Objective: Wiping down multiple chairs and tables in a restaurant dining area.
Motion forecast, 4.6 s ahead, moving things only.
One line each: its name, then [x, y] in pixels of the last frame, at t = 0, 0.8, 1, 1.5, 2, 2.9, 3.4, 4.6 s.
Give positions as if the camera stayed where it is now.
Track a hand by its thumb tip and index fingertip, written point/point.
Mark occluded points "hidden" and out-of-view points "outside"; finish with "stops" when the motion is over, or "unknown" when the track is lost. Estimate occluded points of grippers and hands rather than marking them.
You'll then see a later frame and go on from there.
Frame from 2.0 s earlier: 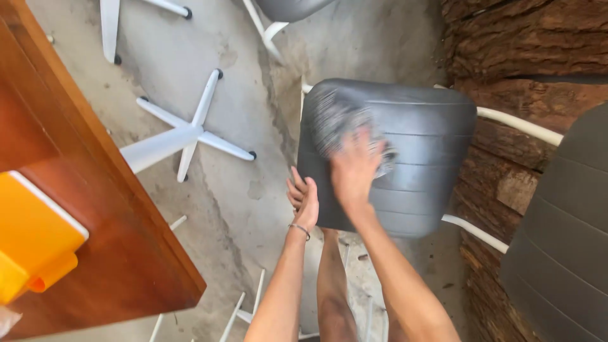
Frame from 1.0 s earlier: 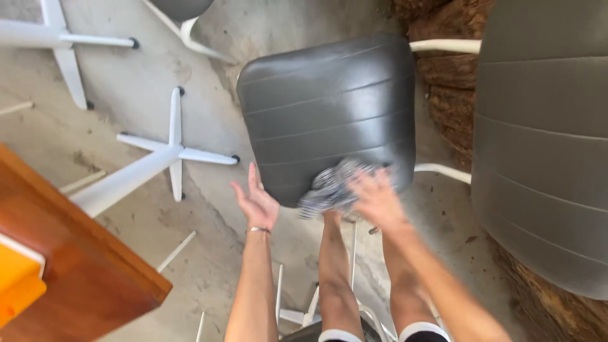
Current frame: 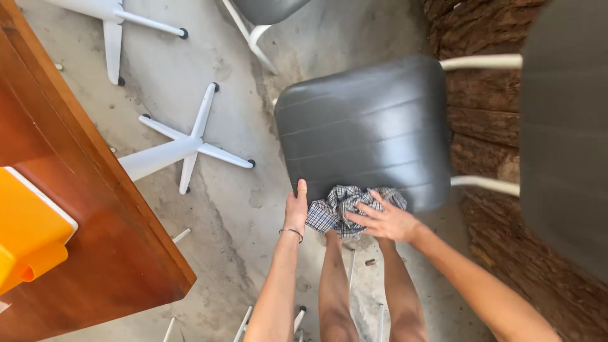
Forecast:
black-and-white checkered cloth: [350, 209] [369, 65] outside outside outside outside outside hidden
left hand: [302, 180]/[306, 186] [292, 101]/[264, 97] [267, 17]/[236, 7] outside outside outside outside outside
right hand: [366, 233]/[356, 223] [400, 80]/[383, 58] outside outside outside outside outside unknown

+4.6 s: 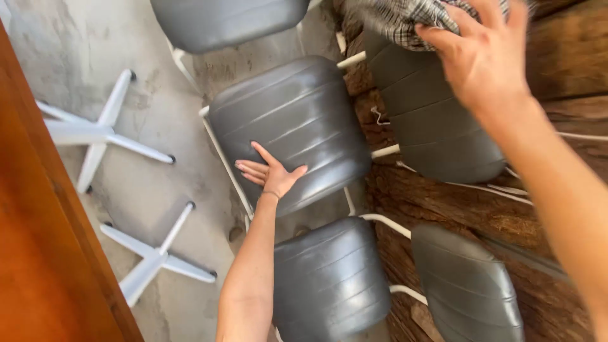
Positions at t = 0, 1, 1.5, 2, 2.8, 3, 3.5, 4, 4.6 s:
black-and-white checkered cloth: [423, 19] outside hidden hidden outside outside outside outside outside
left hand: [306, 169]/[249, 150] outside unknown
right hand: [443, 63]/[430, 61] outside unknown

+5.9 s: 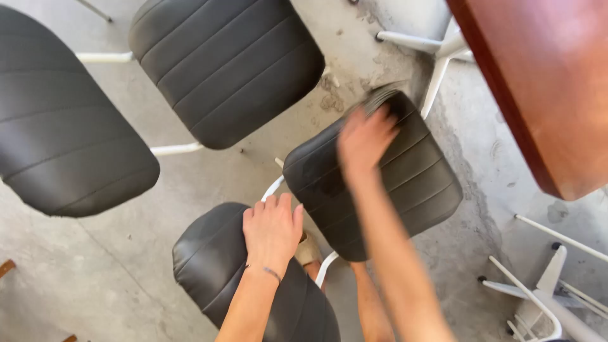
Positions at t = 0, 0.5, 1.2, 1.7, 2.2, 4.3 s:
black-and-white checkered cloth: [380, 103] [427, 116] [441, 161] [437, 191] [389, 266] outside
left hand: [298, 211]/[284, 210] [300, 214]/[286, 213] [301, 210]/[287, 208] [304, 217]/[292, 210] [318, 240]/[323, 227] outside
right hand: [347, 129]/[356, 118] [411, 121]/[418, 112] [436, 169]/[447, 158] [414, 212]/[422, 208] [390, 276]/[400, 268] outside

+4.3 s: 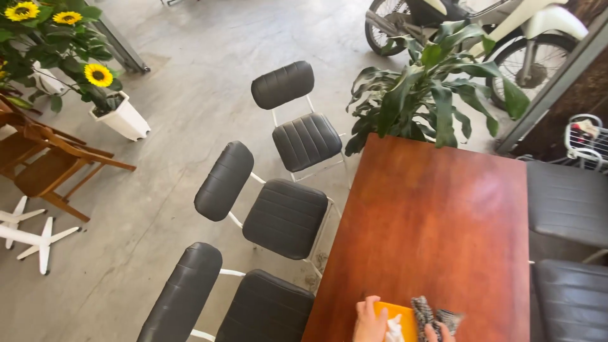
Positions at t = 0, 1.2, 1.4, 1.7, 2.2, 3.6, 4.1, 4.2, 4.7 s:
black-and-white checkered cloth: [432, 318] [362, 159] [444, 143] [497, 151] [382, 135] [378, 168] [517, 222] [517, 227] [360, 202]
orange tissue box: [394, 323] hidden hidden hidden hidden outside outside outside outside
left hand: [385, 307]/[377, 298] [385, 224]/[389, 211] [386, 220]/[393, 204] [385, 220]/[392, 203] [388, 219]/[395, 204] [382, 221]/[387, 210] [382, 216]/[381, 214] [374, 214]/[381, 214] [391, 321]/[387, 306]
right hand: [419, 334]/[424, 329] [368, 169]/[364, 166] [446, 155]/[447, 154] [481, 161]/[487, 160] [384, 141]/[381, 141] [381, 182]/[376, 179] [510, 234]/[509, 226] [506, 249]/[506, 243] [366, 213]/[365, 211]

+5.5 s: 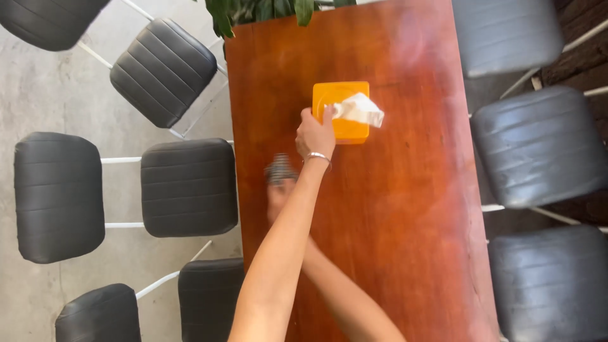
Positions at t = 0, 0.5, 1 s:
black-and-white checkered cloth: [279, 171] [477, 178] [241, 273]
left hand: [329, 107]/[313, 111] [238, 261]/[220, 242] [239, 288]/[236, 269]
right hand: [274, 192]/[281, 202] [470, 204]/[467, 191] [251, 287]/[251, 286]

